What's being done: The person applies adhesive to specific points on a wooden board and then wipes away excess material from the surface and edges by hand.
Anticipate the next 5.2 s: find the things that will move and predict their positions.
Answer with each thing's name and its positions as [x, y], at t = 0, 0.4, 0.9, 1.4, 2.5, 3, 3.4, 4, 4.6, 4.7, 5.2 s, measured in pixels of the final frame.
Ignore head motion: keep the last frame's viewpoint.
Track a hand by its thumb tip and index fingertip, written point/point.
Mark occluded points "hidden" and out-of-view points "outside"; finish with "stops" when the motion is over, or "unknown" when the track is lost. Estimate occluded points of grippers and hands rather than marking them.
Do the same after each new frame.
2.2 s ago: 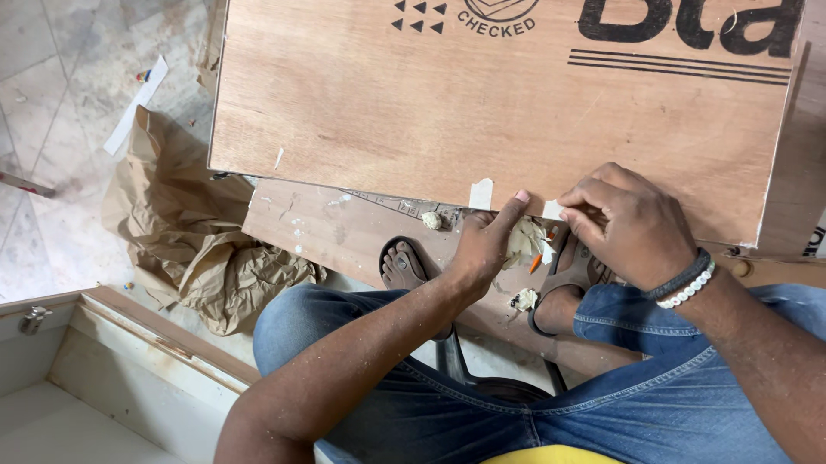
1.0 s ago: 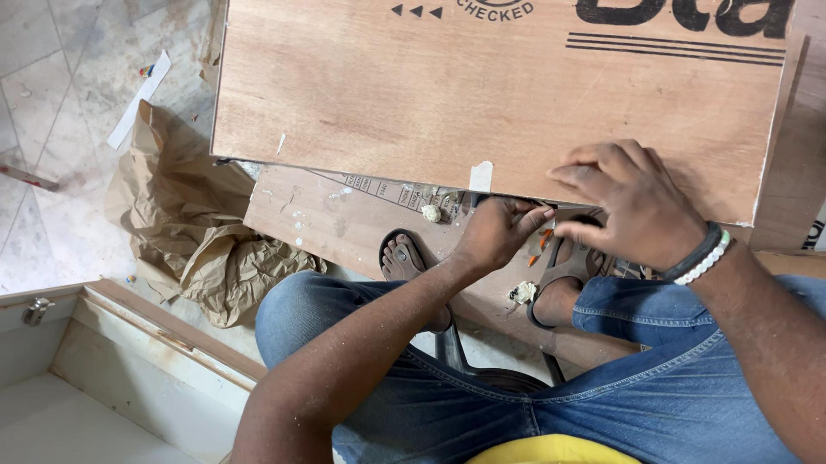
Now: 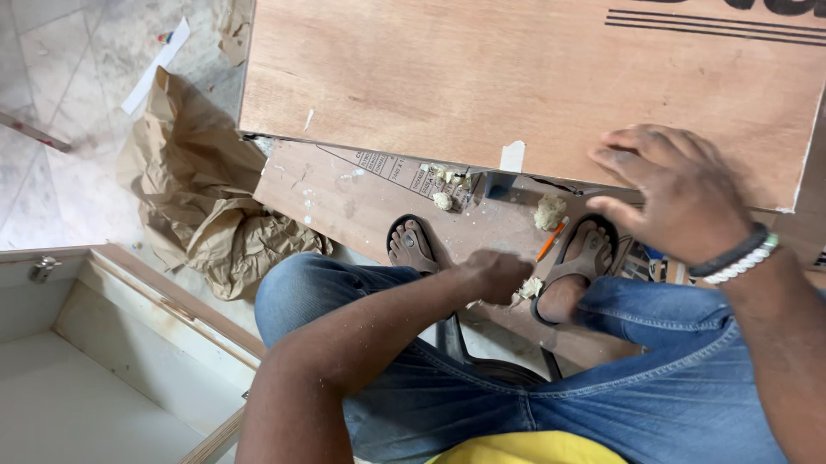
crumpled wad of masking tape: hidden [525, 278] [485, 239] [481, 231] [481, 231] [469, 286] [563, 267] [600, 252] [605, 245] [609, 243] [617, 249]
strip of masking tape: [512, 156] [512, 156] [524, 154] [519, 179] [518, 184] hidden hidden hidden hidden hidden hidden
strip of masking tape: hidden [691, 175] [691, 175] [691, 175] [691, 175] [691, 175] [705, 176] [688, 174] [690, 197] [687, 198] [673, 215]
left hand: [507, 294]/[517, 278] [545, 256]/[547, 258] [507, 195]/[508, 209] [515, 188]/[515, 204] [513, 200]/[498, 201] [497, 271]/[522, 254] [580, 242]/[586, 248] [635, 216]/[599, 241] [645, 191]/[637, 218] [645, 187]/[641, 217] [654, 202]/[645, 216]
right hand: [596, 209]/[600, 156] [540, 169]/[541, 144] [538, 144]/[549, 144] [524, 196]/[534, 193] [554, 180]/[540, 148] [559, 180]/[560, 157] [712, 182]/[718, 160] [682, 169]/[698, 174] [688, 217]/[700, 216] [682, 221]/[699, 222] [658, 247]/[669, 241]

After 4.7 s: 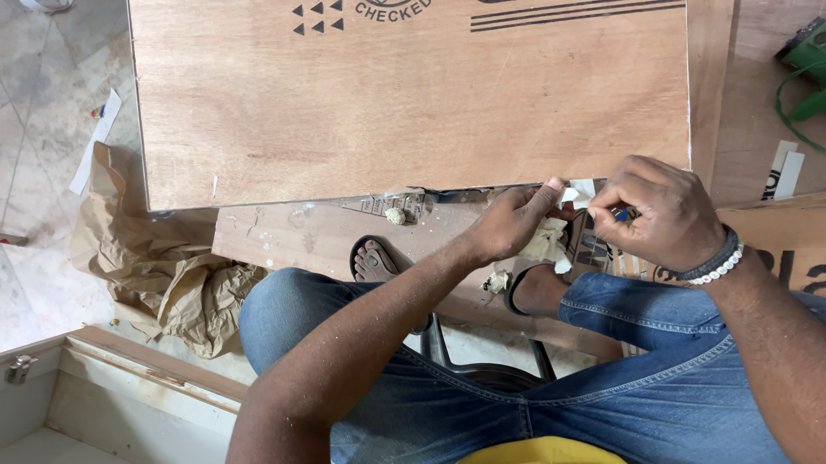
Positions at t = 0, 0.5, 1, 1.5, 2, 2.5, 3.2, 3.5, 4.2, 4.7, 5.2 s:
crumpled wad of masking tape: [543, 241] [554, 244] [547, 236] [535, 223] [523, 234] [510, 210] [455, 253] [462, 267] [461, 292] [475, 352] hidden
strip of masking tape: [582, 192] [580, 209] hidden hidden hidden hidden hidden hidden hidden hidden hidden
thin dark edge-banding strip: hidden hidden hidden hidden hidden hidden hidden hidden hidden [488, 210] [467, 195]
left hand: [557, 182]/[569, 207] [571, 193]/[574, 205] [522, 204]/[520, 203] [536, 153]/[570, 135] [478, 199]/[543, 216] [447, 191]/[499, 196] [459, 252]/[444, 259] [463, 281]/[444, 245] [468, 314]/[467, 262] [476, 224]/[437, 107] [455, 201]/[446, 192]
right hand: [595, 209]/[609, 208] [585, 236]/[592, 229] [668, 133]/[714, 81] [505, 302]/[516, 208] [495, 240]/[482, 194] [520, 179]/[484, 202] [531, 212]/[488, 144] [474, 235]/[463, 190] [507, 232]/[497, 198] [499, 225]/[484, 132] [493, 199]/[483, 183]

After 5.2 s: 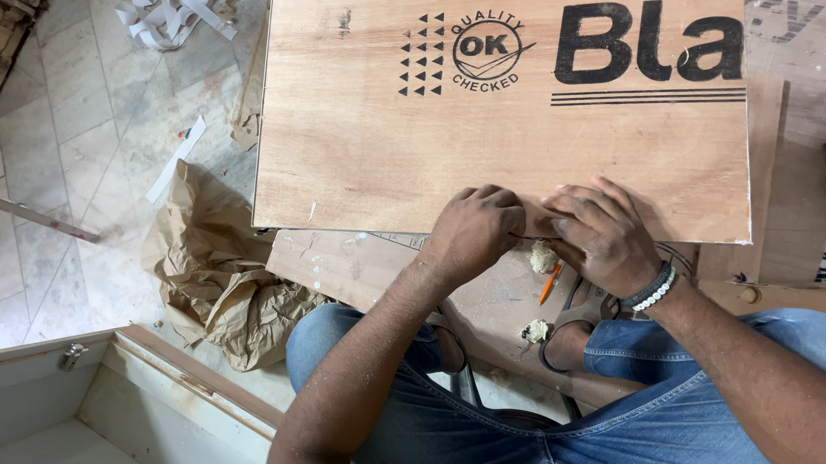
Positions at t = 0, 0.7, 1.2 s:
thin dark edge-banding strip: [532, 237] [540, 241] [547, 259]
left hand: [521, 241]/[512, 231] [531, 248]/[517, 240] [525, 277]/[517, 271]
right hand: [556, 244]/[550, 228] [560, 246]/[558, 238] [584, 311]/[582, 244]

